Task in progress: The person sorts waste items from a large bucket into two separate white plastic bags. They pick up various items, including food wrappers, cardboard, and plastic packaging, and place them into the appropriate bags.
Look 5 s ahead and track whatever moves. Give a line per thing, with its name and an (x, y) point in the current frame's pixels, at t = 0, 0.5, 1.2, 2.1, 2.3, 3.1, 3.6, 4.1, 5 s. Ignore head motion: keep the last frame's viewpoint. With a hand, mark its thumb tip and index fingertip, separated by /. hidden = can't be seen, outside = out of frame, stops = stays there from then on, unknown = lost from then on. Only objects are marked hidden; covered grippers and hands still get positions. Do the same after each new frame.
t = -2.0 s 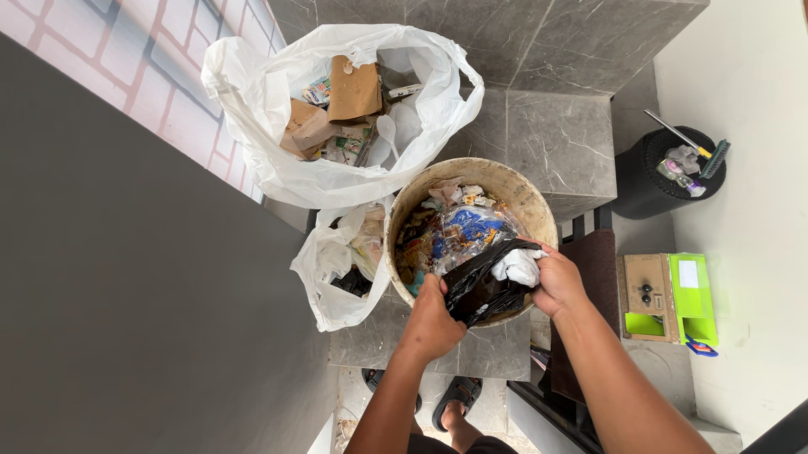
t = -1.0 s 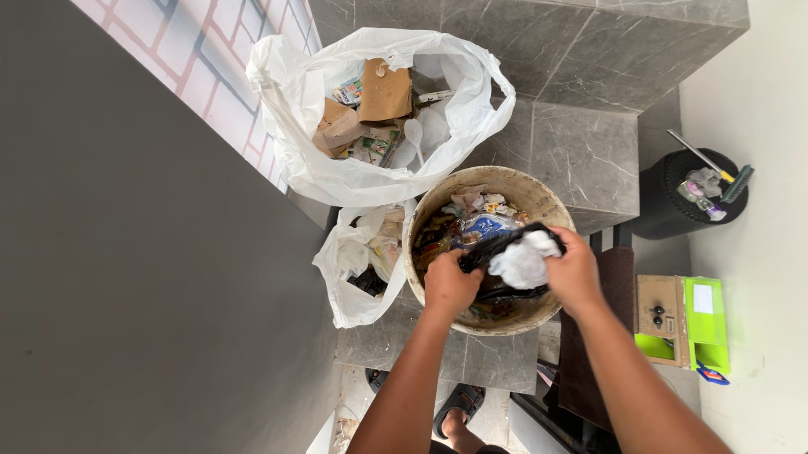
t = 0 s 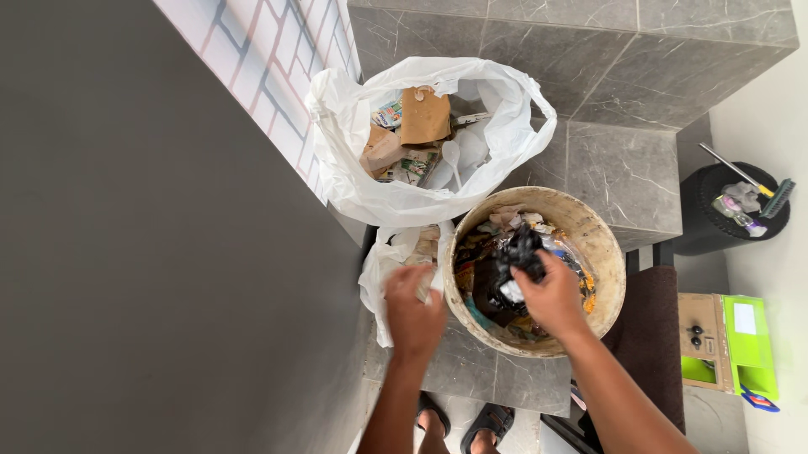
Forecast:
crumpled black plastic bag: (520, 259) (412, 257) (391, 260) (386, 293) (378, 317) (338, 378) (384, 353) (389, 391) (646, 129)
smaller white plastic bag: (401, 267) (388, 284) (395, 279) (399, 299) (393, 328) (374, 374) (368, 374) (400, 374) (626, 150)
left hand: (432, 292)/(432, 266) (362, 305)/(351, 272) (367, 310)/(347, 269) (361, 329)/(348, 306) (349, 343)/(337, 319) (238, 430)/(202, 386) (282, 443)/(232, 380) (178, 434)/(142, 364) (665, 35)/outside
right hand: (513, 272)/(517, 263) (421, 260)/(430, 246) (385, 294)/(377, 279) (419, 320)/(429, 288) (429, 318)/(432, 290) (494, 338)/(470, 313) (423, 338)/(427, 271) (513, 301)/(501, 284) (735, 145)/(741, 122)

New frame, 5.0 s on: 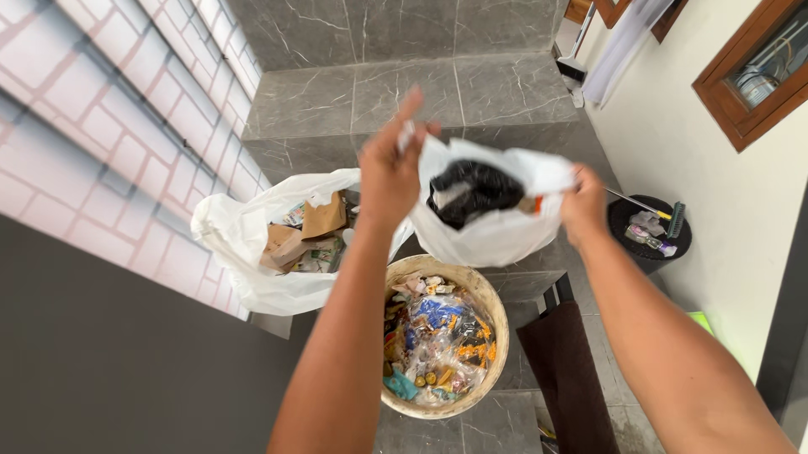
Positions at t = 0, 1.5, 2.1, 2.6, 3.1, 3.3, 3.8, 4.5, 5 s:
crumpled black plastic bag: (475, 192) (474, 210) (460, 207) (471, 193) (465, 201) stops
smaller white plastic bag: (486, 206) (495, 230) (497, 215) stops
left hand: (425, 136)/(423, 97) (417, 224)/(417, 184) (410, 206)/(426, 152) (426, 213)/(436, 177) (410, 234)/(420, 220) (392, 303)/(401, 288) (412, 388)/(411, 367) (480, 370)/(477, 371) (474, 368)/(463, 362)
right hand: (563, 185)/(559, 168) (514, 251)/(528, 254) (452, 237)/(441, 226) (468, 222)/(457, 213) (533, 235)/(528, 216) (490, 313)/(486, 301) (483, 324)/(474, 311) (477, 320)/(471, 317) (471, 308)/(464, 301)

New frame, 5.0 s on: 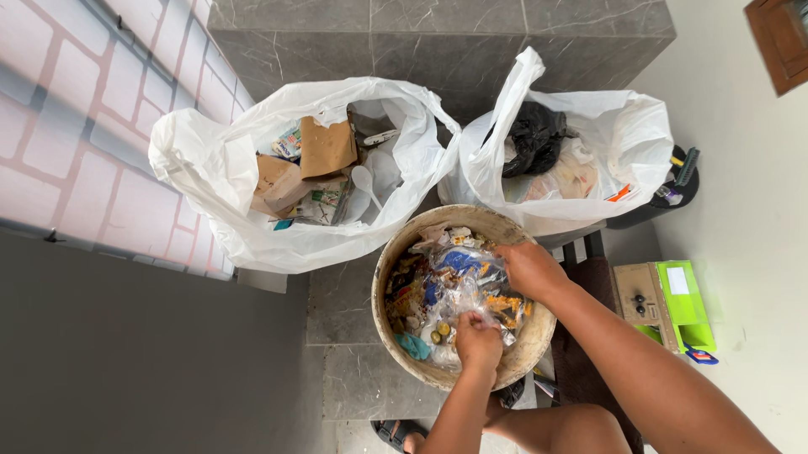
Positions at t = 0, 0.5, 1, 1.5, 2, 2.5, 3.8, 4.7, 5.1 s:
clear plastic bag of wrappers: (475, 293) (475, 296) (469, 295) (457, 297) (467, 305) (470, 299) (478, 310) (471, 315) (470, 303)
left hand: (498, 327)/(486, 320) (449, 303)/(448, 301) (436, 280)/(437, 282) (464, 341)/(471, 325) (447, 343)/(428, 316) (454, 317)/(448, 295) (451, 305)/(440, 298) (433, 360)/(430, 287) (428, 376)/(407, 282)
right hand: (506, 265)/(497, 256) (500, 262)/(492, 253) (499, 296)/(497, 254) (516, 300)/(495, 277) (515, 295)/(508, 285) (508, 289)/(502, 275) (509, 307)/(505, 287) (484, 352)/(457, 300) (529, 322)/(473, 258)

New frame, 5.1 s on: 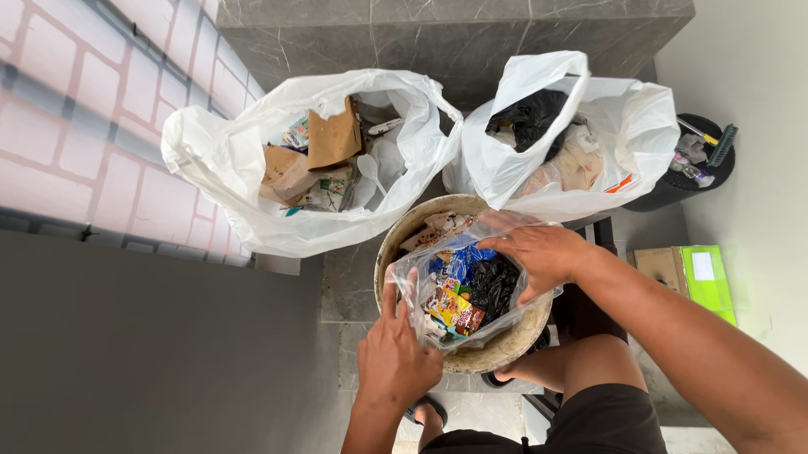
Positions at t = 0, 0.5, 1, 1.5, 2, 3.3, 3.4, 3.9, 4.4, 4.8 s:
clear plastic bag of wrappers: (467, 288) (452, 294) (443, 305) (444, 305) (448, 308) (516, 370) stops
small blue and green drink carton: hidden hidden (445, 323) hidden hidden (460, 308) (460, 314) (453, 331) (435, 322) (420, 317)
crumpled white tissue: hidden hidden hidden hidden hidden (458, 291) (465, 299) (465, 315) (502, 300) (514, 312)
left hand: (423, 354)/(405, 266) (416, 377)/(397, 301) (421, 380)/(404, 303) (416, 368)/(391, 301) (412, 359)/(390, 280) (446, 297)/(432, 296) (448, 297)/(428, 283) (446, 320)/(447, 293) (451, 339)/(443, 314) (430, 331)/(428, 301)
right hand: (525, 307)/(472, 244) (456, 338)/(421, 304) (477, 276)/(468, 263) (438, 329)/(432, 301) (429, 326)/(436, 298) (476, 334)/(472, 288) (474, 311)/(470, 299) (483, 311)/(466, 306) (520, 314)/(500, 283) (522, 313)/(511, 295)

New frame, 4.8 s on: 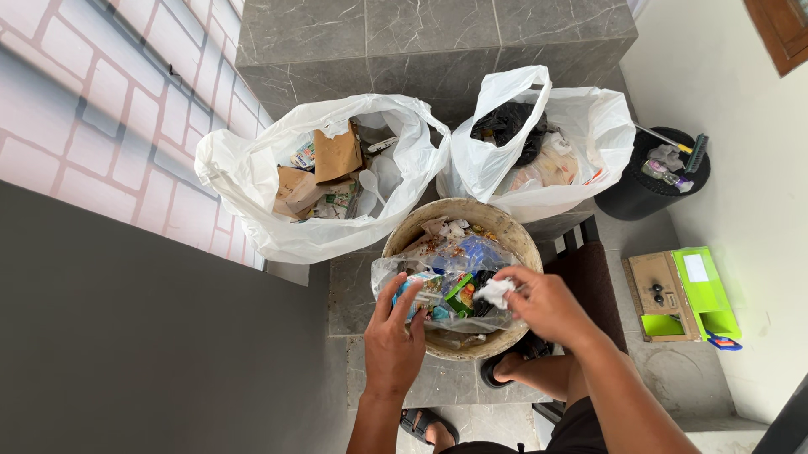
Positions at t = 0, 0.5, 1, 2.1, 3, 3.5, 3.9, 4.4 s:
small blue and green drink carton: (413, 300) (423, 284) (448, 280) (451, 305) (370, 284) (411, 269) (452, 287) (457, 273)
crumpled white tissue: (495, 293) (567, 193) (539, 155) stops
small drinking straw: hidden (423, 281) (442, 277) hidden (394, 176) (368, 160) stops
left hand: (421, 311)/(418, 284) (418, 299)/(397, 275) (443, 296)/(419, 273) (471, 323)/(451, 278) (376, 305)/(342, 275) (408, 286)/(385, 262) (441, 312)/(426, 275) (438, 282)/(420, 258)
right hand: (504, 295)/(494, 281) (570, 197)/(575, 185) (488, 292)/(480, 257) (464, 306)/(469, 297) (405, 178)/(400, 178) (433, 287)/(424, 247) (474, 306)/(466, 262) (473, 298)/(472, 260)

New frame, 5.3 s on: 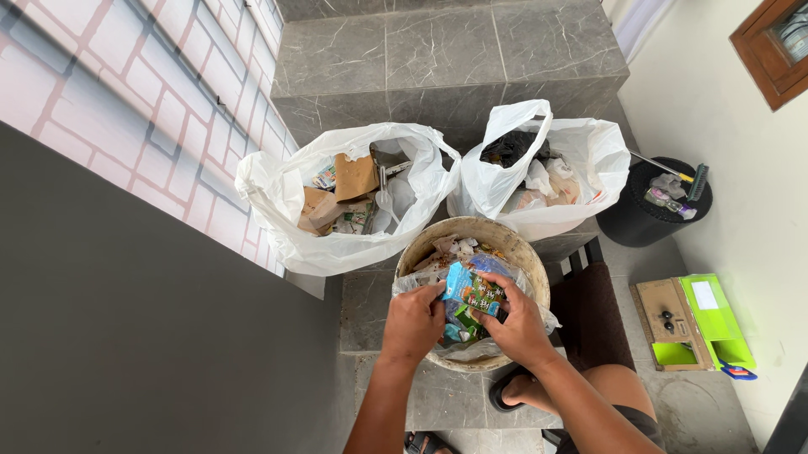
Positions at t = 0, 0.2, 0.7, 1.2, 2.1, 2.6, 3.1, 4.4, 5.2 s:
small blue and green drink carton: (473, 290) (469, 289) (457, 294) (435, 282) (437, 284) (439, 283) (444, 278) (454, 292) (475, 288)
left hand: (439, 296)/(445, 281) (450, 299)/(449, 282) (456, 303)/(457, 304) (424, 283)/(428, 283) (453, 286)/(455, 284) (453, 286)/(456, 286) (463, 296)/(455, 282) (474, 318)/(469, 303) (472, 314)/(461, 291)
right hand: (473, 311)/(481, 274) (472, 311)/(484, 278) (471, 291)/(459, 280) (465, 288)/(456, 269) (470, 300)/(470, 281) (485, 293)/(476, 287) (477, 301)/(472, 284) (462, 279)/(457, 284) (483, 267)/(469, 266)

